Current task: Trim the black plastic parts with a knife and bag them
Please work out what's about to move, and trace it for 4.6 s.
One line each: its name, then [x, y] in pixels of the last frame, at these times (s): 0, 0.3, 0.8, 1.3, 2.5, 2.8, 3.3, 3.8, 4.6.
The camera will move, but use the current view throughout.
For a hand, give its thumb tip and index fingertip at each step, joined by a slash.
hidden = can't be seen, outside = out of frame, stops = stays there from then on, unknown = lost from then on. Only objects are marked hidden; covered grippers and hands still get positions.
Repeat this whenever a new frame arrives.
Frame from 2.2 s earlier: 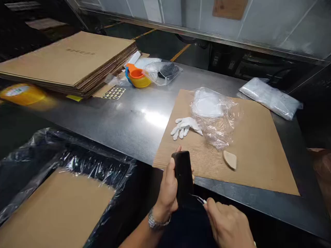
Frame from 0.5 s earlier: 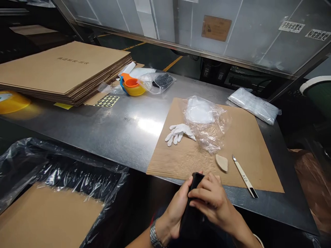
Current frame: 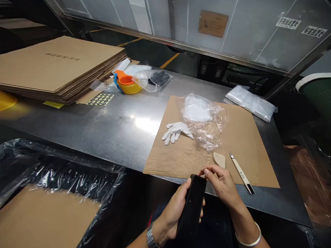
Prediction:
black plastic housing: [192, 207] [185, 195] [191, 204] [185, 194] [194, 153] [196, 144] [193, 153] [193, 153] [187, 183]
small clear plastic bag: hidden hidden hidden hidden hidden [201, 116] [206, 120] [200, 135] [179, 149]
left hand: [191, 177]/[204, 184] [181, 171]/[185, 164] [189, 177]/[201, 180] [185, 170]/[199, 186] unknown
right hand: [205, 171]/[199, 176] [192, 212]/[190, 189] [200, 178]/[197, 180] [209, 167]/[207, 178] [199, 116]/[200, 114] [203, 116]/[203, 114] [213, 119]/[212, 125] [210, 137]/[208, 140] [198, 182]/[196, 186]

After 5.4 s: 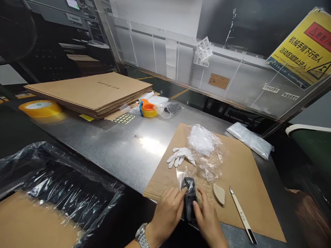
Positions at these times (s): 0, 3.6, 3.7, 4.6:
black plastic housing: hidden hidden [195, 205] [192, 243]
beige wedge-shaped polishing pad: [219, 194] [219, 194] [215, 191] [206, 234]
right hand: [194, 201]/[195, 190] [216, 199]/[216, 185] [216, 197]/[213, 186] [207, 246]/[200, 218]

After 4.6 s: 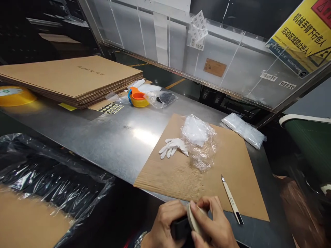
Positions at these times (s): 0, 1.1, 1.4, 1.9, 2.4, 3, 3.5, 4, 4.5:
black plastic housing: [180, 227] [180, 211] [177, 225] [182, 223] [178, 207] [181, 212] [183, 226] stops
beige wedge-shaped polishing pad: [193, 220] [206, 218] [184, 219] [192, 204] [202, 191] [210, 180] [215, 179] stops
left hand: [195, 229]/[189, 227] [177, 183]/[192, 193] [183, 192]/[199, 204] [182, 188]/[193, 186] [180, 179]/[187, 193] [190, 202]/[189, 195] [193, 227]/[194, 215] [190, 228]/[192, 215] [190, 231]/[193, 219]
right hand: [194, 230]/[187, 205] [205, 228]/[203, 206] [193, 221]/[186, 200] [190, 218]/[182, 198] unknown

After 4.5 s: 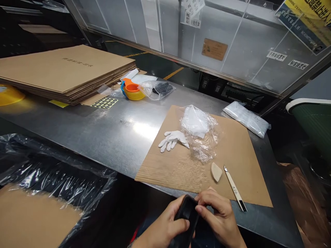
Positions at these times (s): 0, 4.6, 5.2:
black plastic housing: [185, 221] [152, 189] [151, 191]
left hand: [192, 225]/[195, 212] [128, 189]/[143, 163] [127, 192]/[139, 165]

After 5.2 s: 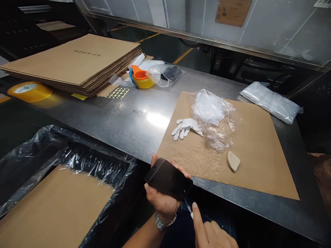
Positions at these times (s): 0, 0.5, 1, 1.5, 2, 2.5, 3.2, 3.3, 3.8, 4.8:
black plastic housing: [169, 180] [175, 175] [178, 177] [179, 177] [179, 177] [179, 178] [181, 178] [182, 179] [185, 179] [185, 175]
cream utility knife: hidden [209, 202] [206, 208] [206, 208] [206, 208] [206, 208] [207, 207] [208, 208] [208, 206] [222, 221]
left hand: [146, 180]/[155, 154] [157, 161]/[167, 147] [164, 159]/[175, 146] [163, 159]/[174, 146] [163, 160]/[174, 146] [164, 159]/[175, 146] [169, 158]/[177, 147] [170, 157]/[179, 147] [176, 157]/[183, 149] [176, 155]/[184, 146]

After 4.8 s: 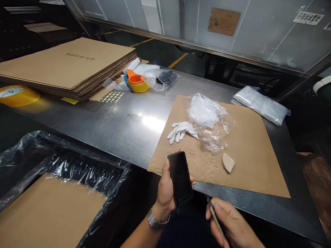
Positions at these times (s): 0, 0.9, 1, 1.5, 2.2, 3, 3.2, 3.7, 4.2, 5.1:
black plastic housing: [180, 178] [199, 199] [200, 200] [202, 214] [200, 205] [197, 200] [196, 196] [197, 163] [207, 164] [209, 174]
cream utility knife: [217, 223] [252, 178] stops
left hand: [171, 159]/[179, 149] [198, 173]/[211, 183] [199, 175]/[213, 184] [199, 182]/[216, 212] [197, 177]/[205, 177] [197, 173]/[212, 191] [194, 170]/[209, 189] [193, 149]/[201, 151] [200, 171]/[202, 156] [201, 183]/[206, 176]
right hand: [214, 202]/[207, 217] [190, 224]/[189, 213] [193, 217]/[189, 212] [211, 177]/[206, 178] [206, 196]/[202, 182] [223, 176]/[217, 184] [221, 176]/[215, 185] [206, 169]/[208, 154] [211, 165]/[208, 152] [207, 175]/[212, 166]

